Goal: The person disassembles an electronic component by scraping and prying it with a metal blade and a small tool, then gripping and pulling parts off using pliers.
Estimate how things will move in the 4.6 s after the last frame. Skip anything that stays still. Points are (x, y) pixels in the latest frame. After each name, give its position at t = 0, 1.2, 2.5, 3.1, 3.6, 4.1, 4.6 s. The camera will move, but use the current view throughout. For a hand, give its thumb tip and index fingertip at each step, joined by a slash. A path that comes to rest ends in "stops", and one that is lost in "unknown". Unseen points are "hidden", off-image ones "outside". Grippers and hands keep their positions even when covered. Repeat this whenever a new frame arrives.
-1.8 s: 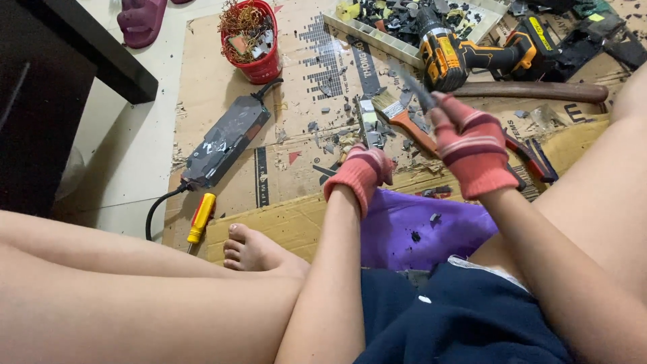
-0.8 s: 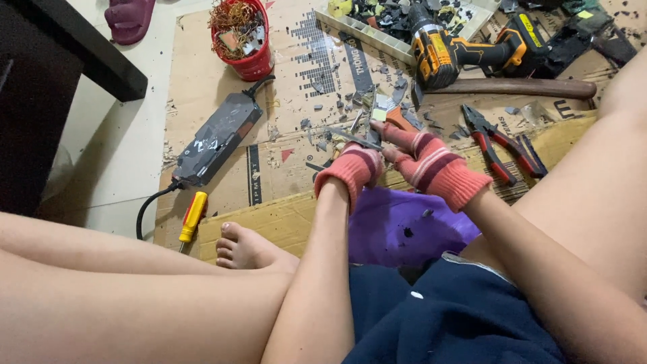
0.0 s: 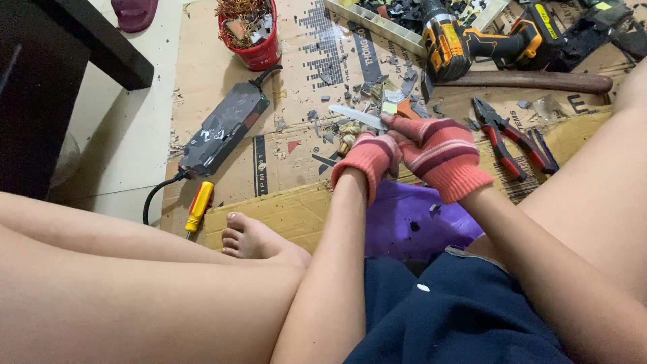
yellow-handled knife: (382, 124) (399, 122) (406, 123) (403, 123) (403, 119) (396, 114) (410, 127)
gray circuit board assembly with yellow transformer: (386, 113) (394, 103) (397, 119) (399, 112) (404, 111) (396, 118) (400, 112)
left hand: (385, 137)/(387, 144) (392, 139)/(392, 146) (395, 153)/(395, 160) (403, 150)/(402, 156) (408, 148)/(407, 156) (411, 146)/(410, 152) (404, 143)/(391, 134)
right hand: (398, 138)/(384, 122) (409, 131)/(414, 85) (409, 128)/(401, 99) (413, 127)/(410, 85) (411, 126)/(405, 106) (413, 127)/(402, 112) (416, 120)/(413, 92)

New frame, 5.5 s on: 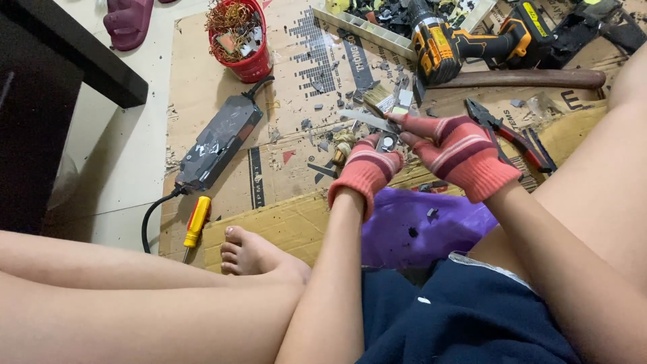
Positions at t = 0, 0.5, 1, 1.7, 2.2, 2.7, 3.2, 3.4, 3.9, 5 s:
yellow-handled knife: (391, 127) (442, 86) (429, 91) (416, 120) (416, 123) (424, 121) (414, 124) (414, 124) (408, 128) (391, 131)
gray circuit board assembly with yellow transformer: (395, 121) (361, 120) (385, 108) (411, 119) (410, 116) (421, 109) (412, 111) (410, 108) (406, 111) (393, 116)
left hand: (381, 121)/(393, 135) (383, 128)/(393, 124) (393, 136)/(397, 143) (395, 148)/(398, 151) (396, 163)/(392, 159) (382, 124)/(391, 104) (415, 160)/(381, 138) (414, 150)/(397, 147) (395, 161)/(383, 143) (372, 140)/(377, 143)
right hand: (401, 139)/(392, 119) (445, 97)/(441, 94) (433, 96)/(422, 96) (431, 119)/(416, 120) (431, 125)/(435, 138) (441, 121)/(431, 143) (432, 119)/(439, 136) (430, 123)/(425, 131) (428, 149)/(405, 114) (402, 129)/(398, 130)

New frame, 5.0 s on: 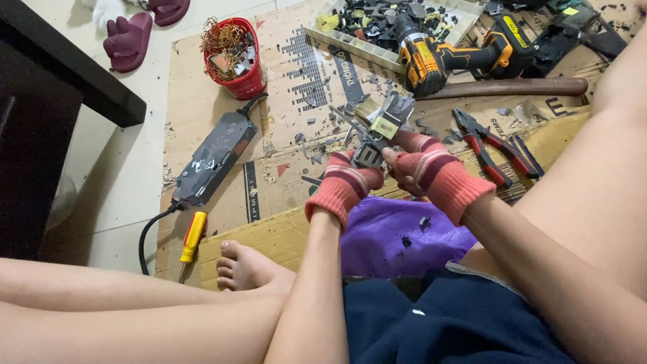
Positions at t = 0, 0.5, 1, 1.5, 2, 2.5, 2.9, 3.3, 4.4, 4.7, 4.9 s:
yellow-handled knife: (379, 145) (382, 143) (378, 146) (380, 133) (447, 125) (464, 124) (445, 123) (464, 150) stops
gray circuit board assembly with yellow transformer: (382, 129) (383, 133) (375, 137) (385, 126) (376, 147) (413, 147) (396, 156) (329, 144) (331, 149) (312, 144) (314, 140)
left hand: (363, 153)/(368, 155) (347, 158)/(364, 161) (363, 158)/(368, 165) (377, 171)/(364, 172) (381, 181)/(371, 182) (395, 164)/(387, 174) (418, 180)/(377, 141) (393, 169)/(355, 138) (383, 173)/(341, 145) (369, 171)/(329, 142) (371, 170)/(329, 142)
right hand: (389, 142)/(385, 143) (384, 151)/(389, 143) (385, 157)/(374, 140) (392, 145)/(393, 145) (437, 141)/(447, 131) (440, 107)/(439, 132) (422, 122)/(413, 135) (411, 174)/(400, 183) (366, 256)/(359, 251) (390, 132)/(390, 121) (371, 235)/(360, 241)

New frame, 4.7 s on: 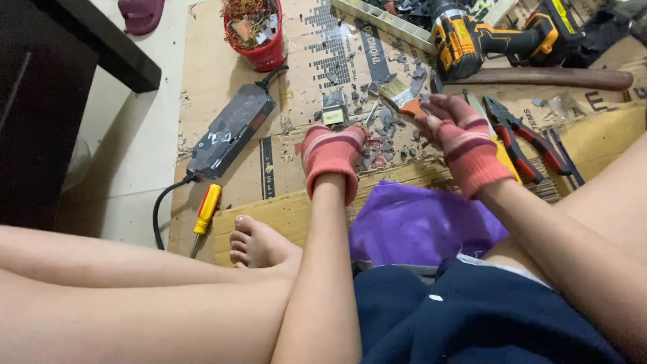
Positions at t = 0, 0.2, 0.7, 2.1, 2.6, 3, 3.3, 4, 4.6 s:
gray circuit board assembly with yellow transformer: (334, 118) (336, 114) (342, 124) (396, 170) (393, 164) (389, 169) (383, 167) stops
small screwdriver with worn tan handle: (368, 119) (368, 119) (368, 119) (439, 176) (465, 186) (467, 191) (471, 192) (468, 197) (462, 184)
left hand: (393, 150)/(351, 118) (395, 150)/(351, 117) (395, 150)/(349, 120) (405, 175)/(360, 149) (405, 172)/(374, 146) (408, 175)/(379, 150) (406, 173)/(379, 149) (406, 175)/(381, 153) (406, 173)/(383, 153)
right hand: (417, 110)/(417, 99) (390, 219)/(377, 224) (447, 181)/(438, 210) (448, 186)/(455, 165) (453, 194)/(452, 183) (445, 196)/(446, 183) (439, 196)/(440, 181) (434, 196)/(434, 183) (425, 185)/(426, 181)

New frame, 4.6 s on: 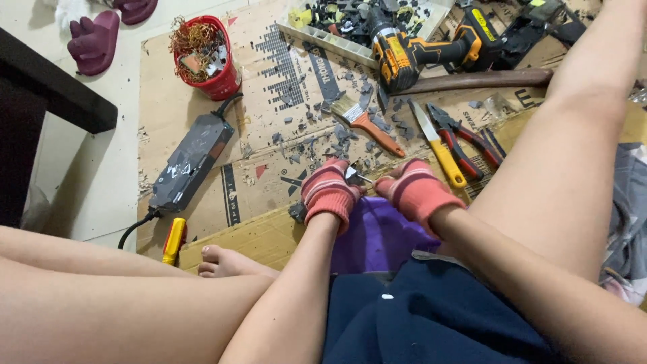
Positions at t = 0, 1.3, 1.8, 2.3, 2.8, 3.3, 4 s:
small screwdriver with worn tan handle: (377, 184) (382, 186) (384, 198) (386, 202) (391, 177) (383, 195) (383, 194)
left hand: (364, 183)/(342, 167) (362, 182)/(341, 172) (363, 184)/(341, 174) (364, 182)/(344, 172) (361, 177)/(343, 168) (357, 171)/(341, 163) (357, 172)/(342, 166)
right hand: (374, 191)/(377, 188) (377, 189)/(378, 173) (362, 181)/(365, 181) (358, 178)/(364, 188) (384, 155)/(386, 160) (380, 205)/(377, 193) (379, 206)/(375, 191)

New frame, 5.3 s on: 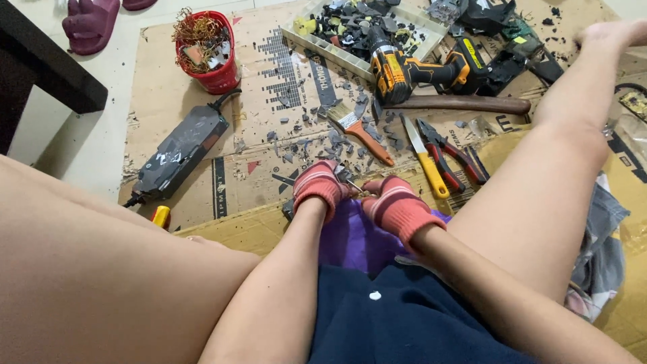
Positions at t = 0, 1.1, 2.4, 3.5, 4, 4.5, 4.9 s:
gray circuit board assembly with yellow transformer: (332, 179) (335, 177) (323, 167) (330, 160) (333, 160) (342, 159) (357, 159)
small screwdriver with worn tan handle: (365, 194) (353, 188) (342, 180) (353, 184) (353, 180) (371, 146) (393, 150)
left hand: (346, 174)/(336, 169) (352, 174)/(343, 171) (347, 172)/(340, 170) (348, 169)/(343, 166) (353, 166)/(349, 164) (343, 155)/(340, 153) (341, 156)/(339, 154)
right hand: (358, 206)/(357, 195) (364, 192)/(351, 198) (338, 194)/(343, 177) (353, 187)/(356, 184) (344, 181)/(349, 176) (352, 150)/(360, 140) (393, 123)/(383, 136)

